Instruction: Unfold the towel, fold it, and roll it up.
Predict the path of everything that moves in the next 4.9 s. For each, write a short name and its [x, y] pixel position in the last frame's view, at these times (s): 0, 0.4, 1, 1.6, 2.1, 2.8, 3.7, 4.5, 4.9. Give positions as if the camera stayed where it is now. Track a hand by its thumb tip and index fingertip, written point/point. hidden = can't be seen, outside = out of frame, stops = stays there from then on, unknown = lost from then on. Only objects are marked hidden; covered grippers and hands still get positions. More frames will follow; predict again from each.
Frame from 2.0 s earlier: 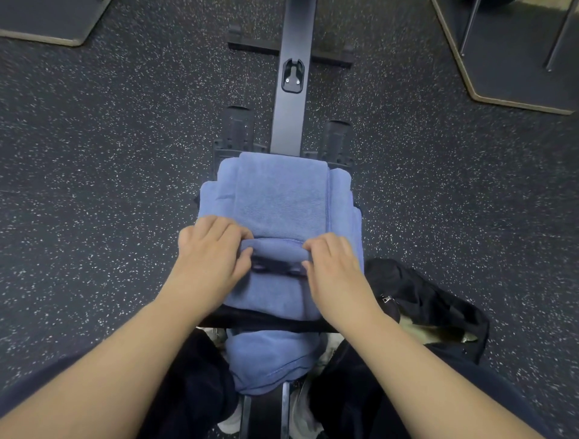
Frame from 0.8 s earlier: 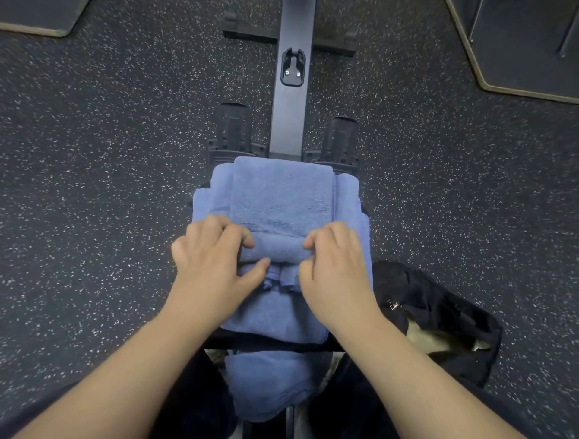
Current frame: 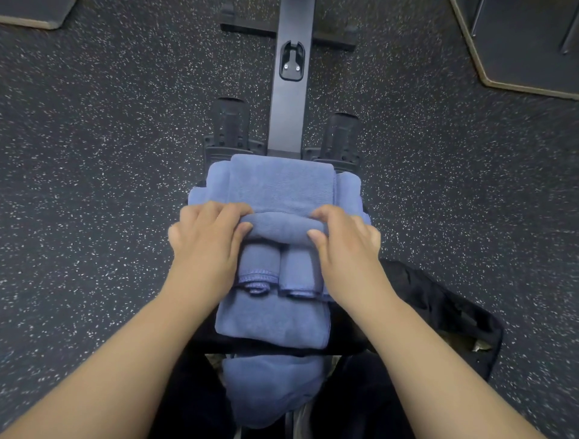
blue towel: [281, 210] [281, 206] [280, 201] [280, 194] [278, 184] [276, 191] [275, 235] [272, 224] [272, 219]
left hand: [245, 217]/[253, 207] [236, 222]/[253, 214] [249, 233]/[260, 202] [247, 210]/[262, 185] [243, 201]/[266, 168] [241, 216]/[259, 192] [268, 262]/[254, 242] [259, 224]/[253, 216] [280, 261]/[269, 235]
right hand: [311, 221]/[308, 209] [312, 207]/[309, 214] [305, 235]/[303, 207] [309, 214]/[302, 189] [304, 211]/[307, 177] [339, 219]/[323, 183] [317, 249]/[302, 238] [299, 267]/[292, 233] [288, 239]/[287, 217]

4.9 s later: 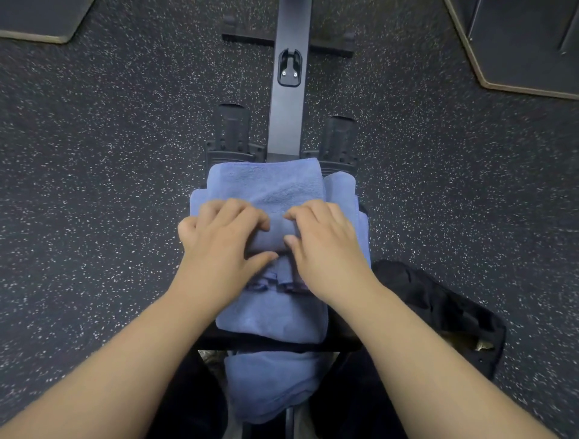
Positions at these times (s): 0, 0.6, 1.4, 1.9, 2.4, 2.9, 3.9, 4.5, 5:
blue towel: [270, 217] [274, 205] [276, 210] [277, 230] [279, 223] [273, 215] [253, 186] [259, 191] [239, 192]
left hand: [278, 257]/[266, 233] [265, 209]/[265, 201] [249, 231]/[263, 204] [263, 243]/[265, 220] [257, 243]/[276, 198] [256, 213]/[270, 189] [258, 189]/[255, 142] [212, 201]/[219, 177] [227, 192]/[239, 183]
right hand: [285, 236]/[284, 216] [304, 239]/[298, 204] [303, 229]/[302, 204] [307, 233]/[297, 218] [309, 204]/[304, 197] [280, 227]/[280, 206] [253, 220]/[262, 177] [251, 206]/[267, 183] [212, 212]/[238, 186]

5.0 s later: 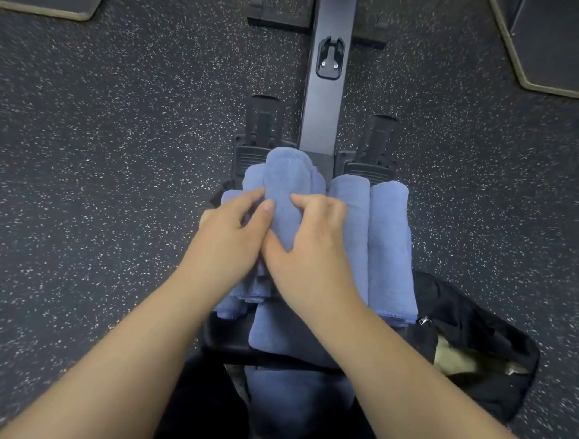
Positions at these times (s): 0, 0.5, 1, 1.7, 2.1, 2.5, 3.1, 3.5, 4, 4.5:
blue towel: [286, 201] [287, 217] [288, 230] [304, 302] stops
blue towel with YOGA FITNESS print: [297, 400] [297, 400] [297, 400] [297, 400] [297, 400] [306, 398] outside hidden hidden hidden
left hand: [274, 200]/[284, 189] [263, 194]/[261, 178] [284, 201]/[266, 161] [262, 303]/[249, 257] [303, 416]/[300, 383] [304, 430]/[293, 410] outside unknown
right hand: [255, 222]/[283, 193] [268, 237]/[290, 203] [311, 243]/[299, 208] [354, 339]/[344, 301] [363, 405]/[351, 364] [351, 420]/[333, 388] outside unknown

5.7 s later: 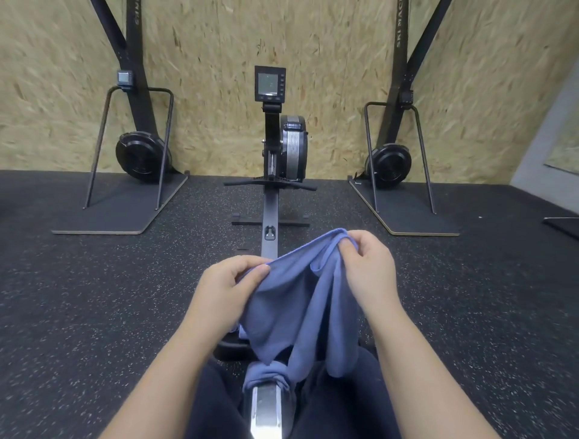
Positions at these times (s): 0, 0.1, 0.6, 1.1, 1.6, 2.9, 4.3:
blue towel with YOGA FITNESS print: [300, 303] [303, 308] [281, 349] [285, 309] [287, 336] [282, 341] [304, 330]
left hand: [265, 267]/[276, 266] [273, 261]/[281, 257] [282, 261]/[294, 259] [247, 242]/[255, 245] [278, 256]/[292, 245] [293, 272]/[298, 275] [271, 270]/[263, 270]
right hand: [346, 239]/[337, 241] [334, 247]/[332, 251] [287, 268]/[287, 266] [324, 264]/[330, 263] [299, 250]/[300, 258] [300, 271]/[285, 248] [367, 232]/[352, 216]

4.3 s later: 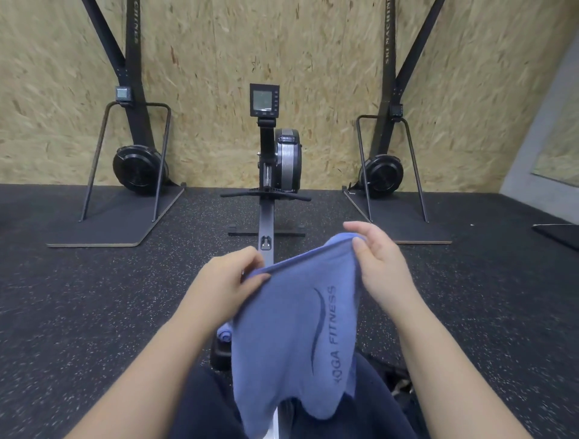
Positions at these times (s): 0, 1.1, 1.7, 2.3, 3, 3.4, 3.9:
blue towel with YOGA FITNESS print: [297, 330] [294, 311] [287, 302] [309, 328] [278, 340] [295, 348] [312, 334]
left hand: [265, 276]/[258, 275] [208, 245]/[214, 243] [213, 237]/[207, 248] [262, 225]/[277, 236] [296, 243]/[293, 246] [295, 244]/[290, 245] [284, 261]/[289, 253]
right hand: [354, 238]/[340, 224] [383, 235]/[371, 235] [383, 242]/[374, 243] [330, 216]/[332, 235] [300, 245]/[285, 240] [304, 249]/[286, 250] [320, 234]/[313, 238]

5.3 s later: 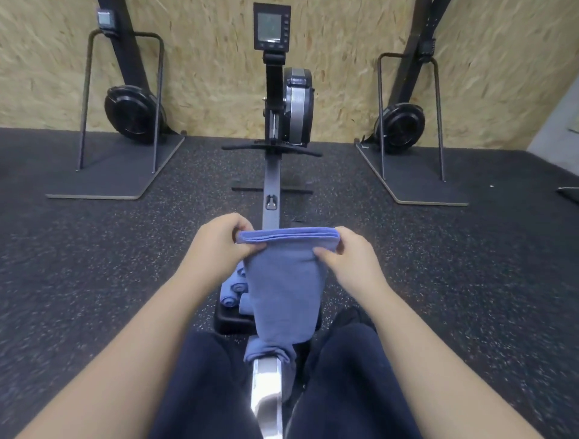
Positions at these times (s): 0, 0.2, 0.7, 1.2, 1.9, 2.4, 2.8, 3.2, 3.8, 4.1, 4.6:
blue towel with YOGA FITNESS print: [286, 285] [284, 283] [284, 271] [281, 246] [281, 257] stops
left hand: [262, 242]/[250, 241] [266, 248]/[249, 249] [264, 244]/[270, 237] [252, 221]/[268, 215] [264, 219]/[268, 211] [268, 264]/[274, 242] [269, 311]/[277, 278] [273, 289]/[280, 275] [265, 283]/[271, 284] [263, 285]/[268, 284] [263, 276]/[263, 279]
right hand: [315, 246]/[320, 241] [314, 244]/[315, 247] [315, 237]/[312, 236] [308, 214]/[303, 211] [299, 215]/[297, 213] [291, 249]/[291, 237] [282, 287]/[283, 265] [283, 309]/[286, 276] [298, 286]/[285, 279] [298, 288]/[294, 283] [298, 276]/[299, 278]

